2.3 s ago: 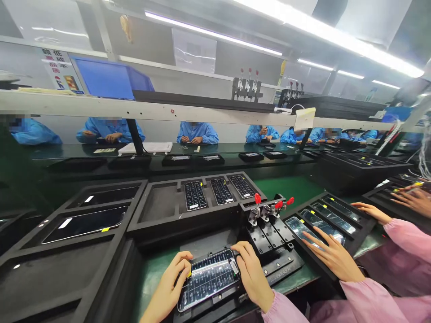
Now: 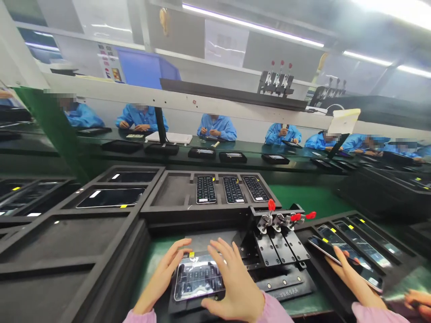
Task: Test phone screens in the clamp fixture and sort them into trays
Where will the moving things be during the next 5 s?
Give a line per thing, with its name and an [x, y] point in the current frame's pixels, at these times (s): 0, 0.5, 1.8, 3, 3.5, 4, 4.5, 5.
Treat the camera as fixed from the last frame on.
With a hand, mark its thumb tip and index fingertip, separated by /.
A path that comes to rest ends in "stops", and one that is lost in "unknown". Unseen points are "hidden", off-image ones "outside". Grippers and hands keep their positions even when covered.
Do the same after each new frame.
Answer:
smartphone with yellow tab and screen film: [202, 276] [196, 278] [290, 88] hidden hidden hidden hidden hidden
smartphone with yellow tab and white label: [206, 189] [206, 189] [206, 189] hidden [208, 186] [200, 261] [208, 272] [205, 271]
right hand: [209, 305]/[208, 253] [204, 305]/[200, 240] [299, 92]/[305, 80] unknown

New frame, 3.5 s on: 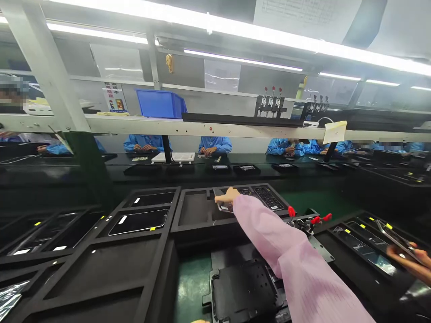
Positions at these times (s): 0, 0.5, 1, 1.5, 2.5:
smartphone with yellow tab and white label: [224, 200] [230, 276] [237, 289] [234, 288] [237, 295]
right hand: [216, 201]/[228, 191] [257, 301]/[233, 242] [263, 303]/[240, 257] [261, 294]/[239, 248] [277, 276]/[262, 262]

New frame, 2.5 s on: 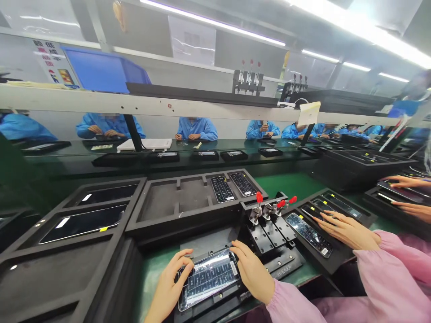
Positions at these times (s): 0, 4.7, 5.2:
smartphone with yellow tab and white label: [209, 279] [242, 255] [242, 255]
left hand: [192, 263]/[193, 272] [225, 194]/[235, 189] [245, 189]/[254, 188]

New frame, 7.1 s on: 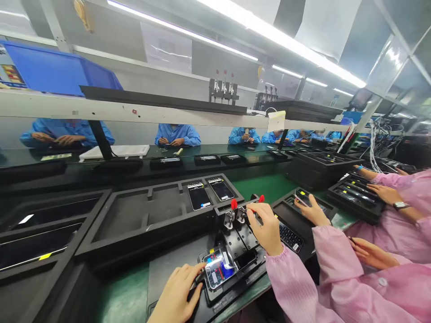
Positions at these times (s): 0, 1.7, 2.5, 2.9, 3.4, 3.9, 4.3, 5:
black sliding phone holder plate: [227, 275] [224, 271] [224, 275] [223, 275] [225, 276] [243, 263] stops
red-handled toggle clamp: [255, 214] [245, 223] [244, 223] [244, 223] [252, 210] stops
red-handled toggle clamp: [261, 199] [261, 199] [261, 199] [261, 199] [261, 199] [265, 211] [256, 218] [257, 217]
left hand: [201, 283]/[208, 265] [206, 262]/[209, 244] [207, 264]/[210, 246] [206, 267]/[210, 246] [207, 305]/[209, 248] [223, 286]/[223, 249] [223, 287]/[224, 250] [225, 285]/[222, 245]
right hand: [252, 216]/[248, 211] [241, 224]/[245, 230] [241, 225]/[245, 231] [241, 225]/[245, 231] [250, 221]/[256, 233] [271, 212]/[264, 208] [263, 226]/[260, 218] [255, 219]/[253, 222]

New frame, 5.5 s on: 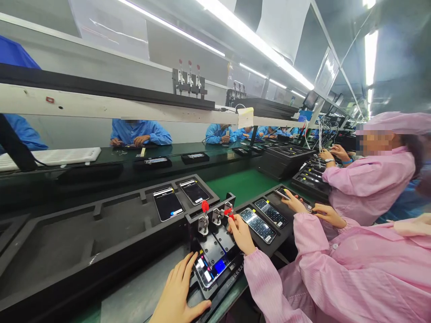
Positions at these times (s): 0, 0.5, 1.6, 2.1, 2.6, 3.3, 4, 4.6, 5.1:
smartphone with yellow tab and white label: [215, 264] [215, 264] [215, 264] [215, 264] [215, 264] outside [120, 218] [121, 223] [121, 223]
smartphone with yellow tab and white label: [168, 204] [168, 204] [168, 204] [168, 204] [168, 204] [168, 204] [165, 206] [163, 208] outside
black sliding phone holder plate: [219, 273] [218, 272] [218, 274] outside outside outside stops
red-handled toggle clamp: [232, 218] [232, 217] [233, 215] [239, 204] stops
right hand: [231, 218]/[230, 223] [231, 219]/[229, 223] [234, 219]/[233, 227] [207, 309]/[206, 303] [177, 296]/[163, 285] outside [88, 217]/[127, 187] [146, 214]/[166, 192] outside/[105, 301]

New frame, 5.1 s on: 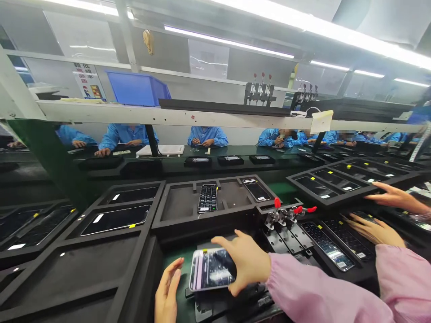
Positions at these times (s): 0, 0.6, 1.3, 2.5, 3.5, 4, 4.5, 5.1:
smartphone with yellow tab and white label: [217, 268] [220, 281] [227, 279] [253, 262] stops
black sliding phone holder plate: [226, 287] [226, 287] [226, 287] [263, 274] [264, 269] [264, 269] [264, 269] hidden
red-handled toggle clamp: [277, 204] [277, 204] [277, 204] [279, 233] [273, 228] stops
left hand: [178, 270]/[181, 261] [203, 265]/[204, 267] [212, 263]/[212, 264] [240, 252]/[241, 255] [237, 254]/[237, 241] [235, 249]/[235, 241] [243, 229]/[245, 224] [247, 182]/[248, 178]
right hand: [230, 291]/[213, 240] [238, 298]/[222, 248] [219, 316]/[215, 282] [288, 247]/[282, 235] [313, 272]/[307, 273] unknown

